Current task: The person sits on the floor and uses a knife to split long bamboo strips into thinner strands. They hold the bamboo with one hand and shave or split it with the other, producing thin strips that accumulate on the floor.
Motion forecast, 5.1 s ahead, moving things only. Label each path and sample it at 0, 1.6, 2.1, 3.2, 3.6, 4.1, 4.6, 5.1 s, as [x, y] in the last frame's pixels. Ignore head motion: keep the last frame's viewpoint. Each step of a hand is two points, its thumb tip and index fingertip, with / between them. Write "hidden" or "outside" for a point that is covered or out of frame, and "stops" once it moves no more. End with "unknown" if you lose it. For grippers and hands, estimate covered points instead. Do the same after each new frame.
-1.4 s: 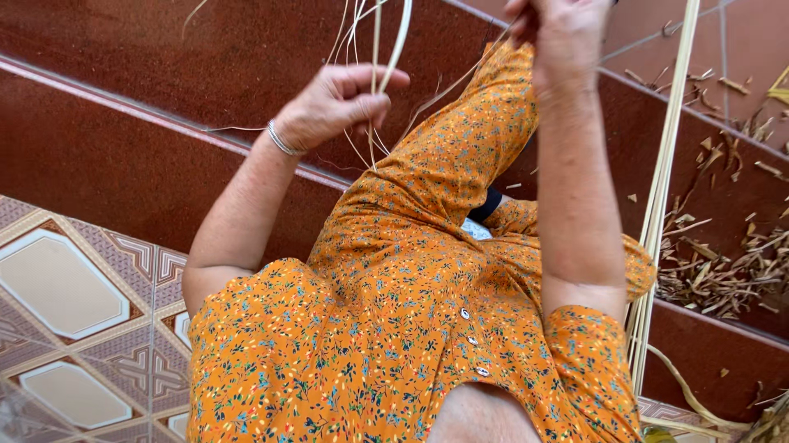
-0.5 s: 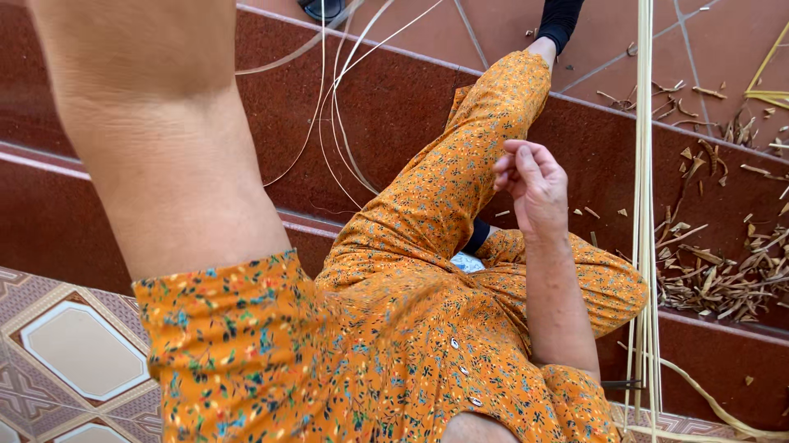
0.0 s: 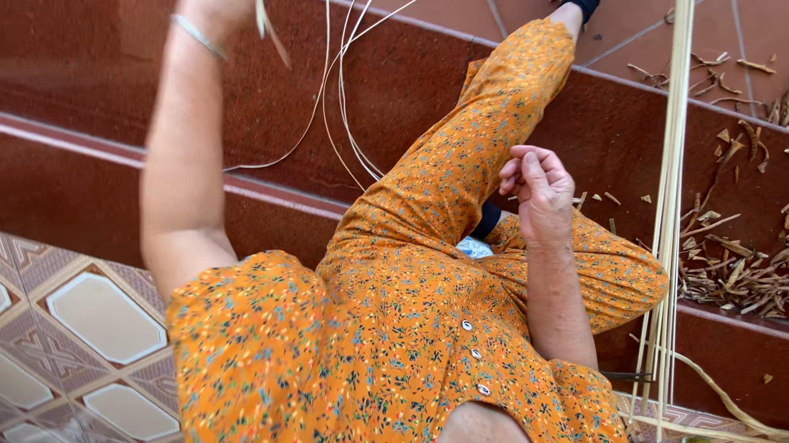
bunch of thin split bamboo strands: hidden [426, 111] [293, 134] [373, 27] [366, 24] [353, 27] [345, 39] [340, 58]
long bamboo strip: hidden hidden hidden [640, 160] [652, 143] [658, 153] [698, 164] [713, 170]

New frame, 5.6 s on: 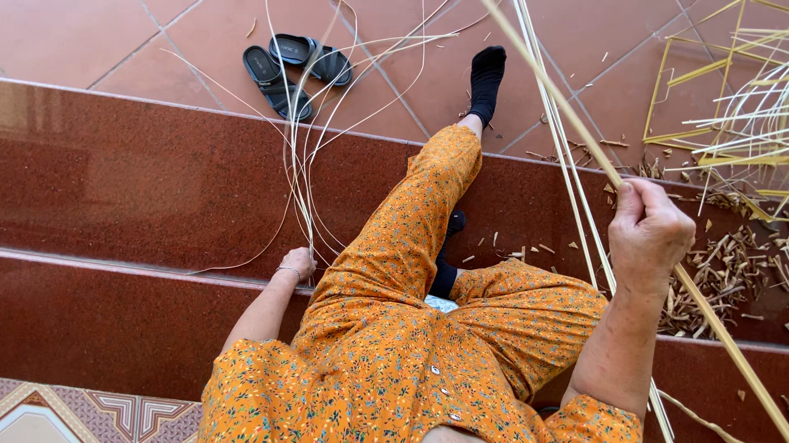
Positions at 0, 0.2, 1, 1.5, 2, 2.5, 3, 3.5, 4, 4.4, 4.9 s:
bunch of thin split bamboo strands: [296, 154] [298, 157] [300, 154] [655, 203] stops
long bamboo strip: [614, 178] [629, 190] [673, 188] [536, 196] [503, 190] [478, 175] [509, 190] [507, 178] [519, 188] [524, 192] [529, 174]
black-handled scissors: [607, 401] [607, 401] [607, 401] [607, 401] [607, 401] [607, 401] [607, 401] [607, 401] [607, 401] [599, 402] [680, 401]
left hand: [324, 260]/[314, 257] [326, 262]/[316, 259] [328, 256]/[313, 253] [377, 190]/[380, 178] [472, 164]/[472, 161] [418, 110]/[414, 111] [573, 305]/[593, 295] [564, 289]/[562, 284] [564, 284]/[562, 280] [567, 282]/[563, 278] [581, 283]/[579, 276]
right hand: [633, 189]/[630, 187] [657, 211]/[654, 209] [676, 242]/[675, 232] [551, 207]/[559, 199] [533, 240]/[547, 242] [600, 311]/[590, 297] [538, 263]/[538, 253] [537, 333]/[536, 334] [517, 384]/[538, 396] [518, 388]/[538, 397] [558, 385]/[547, 359]

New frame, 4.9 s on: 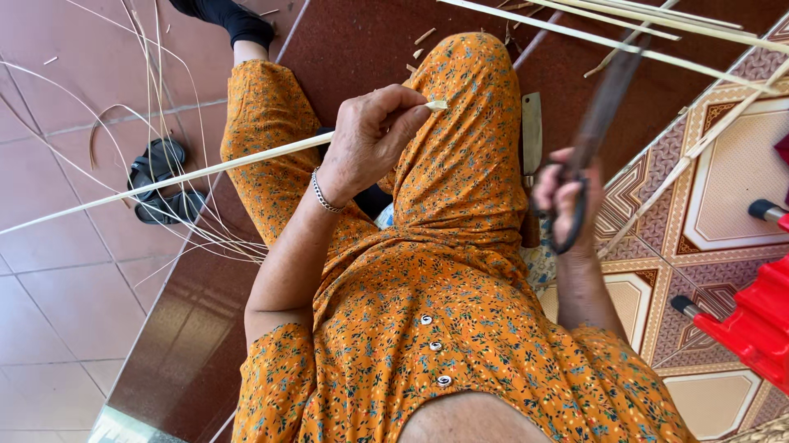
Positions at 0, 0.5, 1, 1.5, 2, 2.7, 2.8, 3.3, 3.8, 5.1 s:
long bamboo strip: [216, 169] [198, 164] [198, 164] [196, 161] [192, 171] [195, 172] [207, 170] [238, 164] [210, 178] [204, 181]
black-handled scissors: [584, 154] [447, 157] [442, 147] [440, 141] [427, 140] [582, 121] [591, 149] [614, 157] [607, 158] [607, 158]
wooden-handled cleaver knife: [531, 160] [531, 160] [531, 160] [531, 160] [531, 160] [531, 160] [531, 160] [531, 160] [563, 167] [531, 129]
left hand: [426, 113]/[421, 106] [415, 102]/[415, 92] [421, 109]/[417, 96] [417, 109]/[411, 96] [413, 125]/[407, 108] [395, 121]/[396, 111] [396, 118]/[396, 111] [393, 114]/[397, 108] [394, 128]/[389, 123] [392, 135]/[390, 133]
right hand: [569, 183]/[552, 156] [460, 201]/[442, 135] [441, 194]/[443, 140] [425, 173]/[445, 147] [411, 182]/[434, 140] [544, 144]/[589, 115] [562, 169]/[606, 142] [591, 183]/[615, 164] [553, 173]/[567, 148] [562, 128]/[531, 106]

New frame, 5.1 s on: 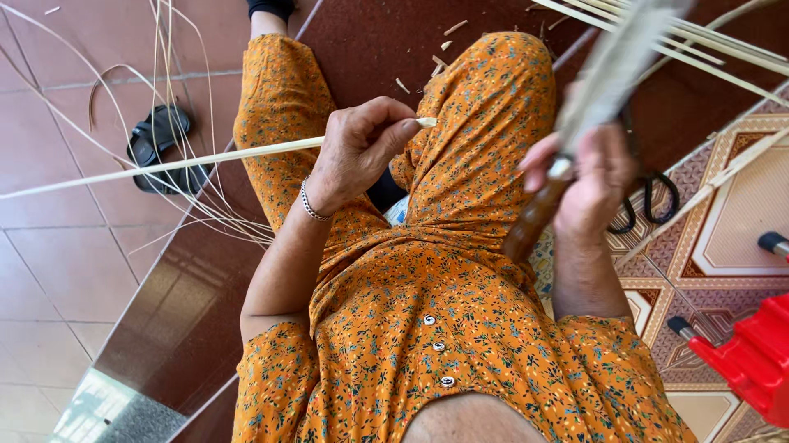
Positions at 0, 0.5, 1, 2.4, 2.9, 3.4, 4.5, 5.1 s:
long bamboo strip: [216, 158] [205, 157] [209, 154] [227, 176] [237, 184] [247, 198] [259, 181] [251, 162]
wooden-handled cleaver knife: [577, 135] [450, 152] [447, 164] [447, 185] [450, 190] [449, 182] [432, 135] [407, 127]
left hand: [416, 125]/[414, 122] [407, 144]/[406, 141] [402, 161]/[399, 158] [409, 193]/[409, 179] [422, 208]/[429, 191] [387, 204]/[382, 200] [447, 218]/[470, 165] [434, 197]/[448, 160]
right hand: [597, 134]/[566, 106] [486, 154]/[422, 132] [483, 169]/[418, 150] [483, 192]/[412, 173] [486, 203]/[423, 192] [466, 215]/[441, 175] [446, 202]/[437, 197] [428, 179]/[436, 199]

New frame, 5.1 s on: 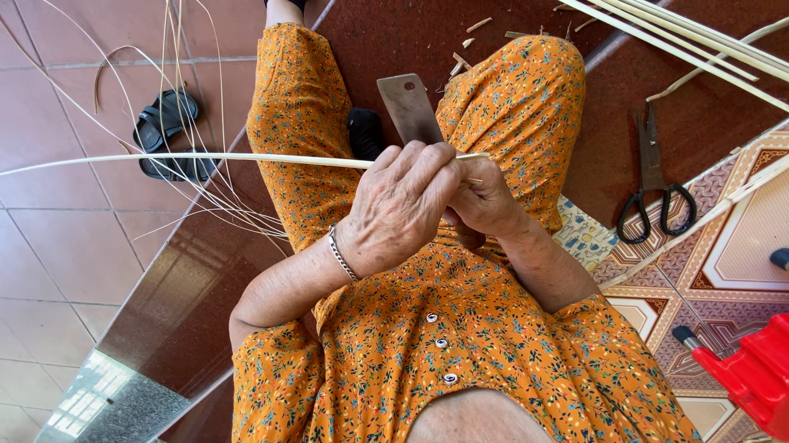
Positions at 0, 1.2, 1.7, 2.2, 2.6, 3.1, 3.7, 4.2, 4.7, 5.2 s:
long bamboo strip: [259, 158] [259, 116] [252, 87] [332, 67] [327, 62] [324, 18] outside outside [369, 8] [273, 45]
wooden-handled cleaver knife: [419, 129] [497, 42] [462, 129] outside outside outside outside outside outside outside
left hand: [443, 201]/[460, 164] [101, 283]/[113, 297] [533, 40]/outside [567, 66]/outside outside outside outside outside outside outside
right hand: [436, 180]/[443, 201] [494, 21]/[484, 31] [463, 37]/[449, 27] [421, 52]/[413, 35] [422, 38]/[414, 33] outside outside outside outside outside

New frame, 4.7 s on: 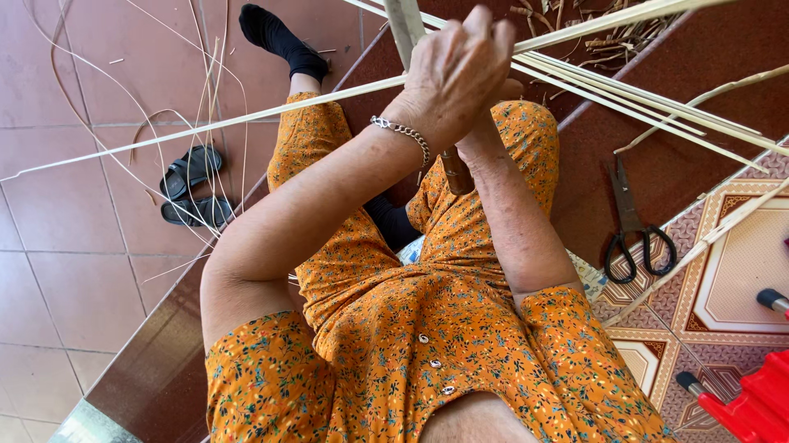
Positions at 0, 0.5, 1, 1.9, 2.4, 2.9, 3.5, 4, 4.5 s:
long bamboo strip: [388, 82] [314, 101] [389, 37] [343, 33] [469, 39] [411, 69] [407, 120] [462, 47] [458, 13]
wooden-handled cleaver knife: [408, 43] [450, 80] [509, 45] [588, 45] [442, 121] [451, 75] [431, 105] [380, 29] [447, 147]
left hand: [507, 67]/[496, 31] [426, 13]/[418, 22] outside unknown
right hand: [428, 78]/[427, 74] [444, 56]/[438, 70] [507, 14]/[494, 28] [595, 18]/[580, 27] [425, 62]/[420, 68] [445, 75]/[435, 80] [431, 122]/[412, 113] [417, 110]/[408, 96] [403, 86]/[405, 96]

